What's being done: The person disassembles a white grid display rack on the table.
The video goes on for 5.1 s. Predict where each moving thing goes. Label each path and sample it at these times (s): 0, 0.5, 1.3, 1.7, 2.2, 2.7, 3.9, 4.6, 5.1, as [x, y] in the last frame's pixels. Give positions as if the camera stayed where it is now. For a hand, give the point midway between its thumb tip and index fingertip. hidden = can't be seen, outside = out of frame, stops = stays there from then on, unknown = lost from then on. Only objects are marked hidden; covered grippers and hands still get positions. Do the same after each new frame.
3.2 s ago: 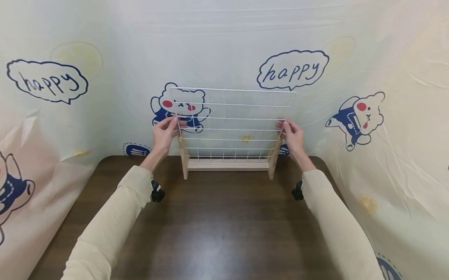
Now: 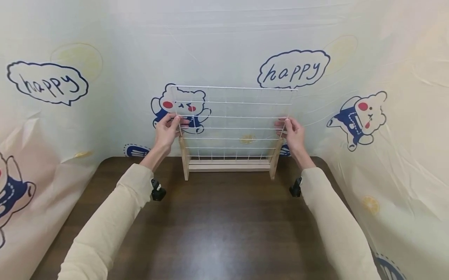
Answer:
white wire grid panel: [232, 131] [231, 130] [231, 128] [231, 126] [231, 124] [230, 122] [231, 113] [231, 110] [231, 108]
left hand: [174, 117] [174, 114] [171, 110] [170, 109] [170, 107] [169, 103] [165, 93] [163, 89] [162, 86]
right hand: [276, 119] [278, 118] [280, 113] [280, 111] [281, 109] [282, 106] [284, 95] [286, 90] [287, 89]

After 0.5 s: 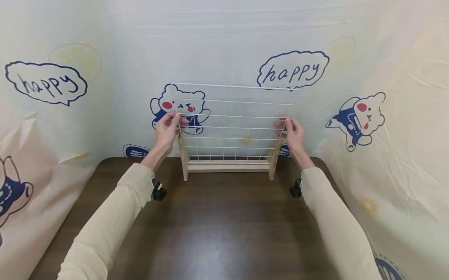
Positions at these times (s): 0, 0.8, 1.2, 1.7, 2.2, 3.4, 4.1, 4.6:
white wire grid panel: [231, 131] [231, 128] [230, 126] [230, 125] [230, 122] [230, 114] [231, 110] [231, 109]
left hand: [174, 114] [171, 110] [170, 109] [169, 107] [168, 103] [164, 93] [163, 89] [162, 86]
right hand: [278, 119] [280, 113] [280, 112] [280, 110] [281, 106] [284, 95] [286, 91] [287, 90]

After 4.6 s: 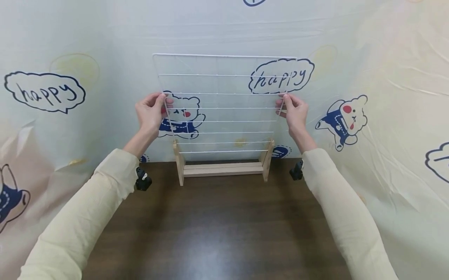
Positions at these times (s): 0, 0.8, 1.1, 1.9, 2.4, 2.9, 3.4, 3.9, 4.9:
white wire grid panel: [224, 113] [224, 110] [224, 107] [224, 102] [224, 100] [226, 98] [225, 103] [226, 112] [227, 125]
left hand: [158, 93] [157, 89] [156, 85] [155, 79] [153, 75] [154, 73] [154, 77] [156, 86] [155, 101]
right hand: [277, 94] [277, 91] [279, 87] [282, 81] [284, 79] [287, 77] [285, 83] [282, 90] [281, 104]

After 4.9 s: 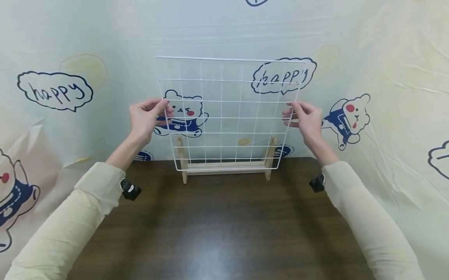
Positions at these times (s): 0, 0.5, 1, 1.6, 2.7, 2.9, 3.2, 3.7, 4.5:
white wire grid panel: [230, 124] [228, 131] [228, 138] [225, 145] [227, 162] [227, 166] [227, 170] [226, 174] [229, 185]
left hand: [160, 100] [161, 109] [163, 116] [161, 124] [166, 141] [167, 145] [167, 149] [168, 153] [172, 163]
right hand: [283, 103] [279, 109] [278, 113] [274, 121] [273, 138] [272, 140] [271, 145] [269, 150] [270, 161]

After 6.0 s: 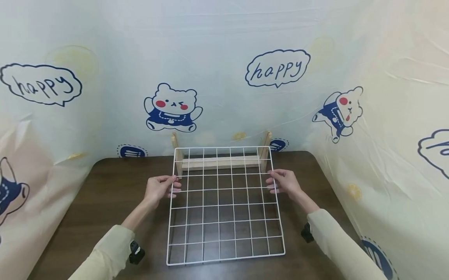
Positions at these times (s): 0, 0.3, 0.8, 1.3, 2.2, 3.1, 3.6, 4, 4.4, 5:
white wire grid panel: [225, 199] [225, 203] [226, 209] [225, 214] [225, 220] stops
left hand: [169, 178] [170, 183] [172, 190] [171, 194] [173, 202] [172, 204] stops
right hand: [264, 173] [263, 179] [264, 187] [263, 190] [261, 196] [263, 199] stops

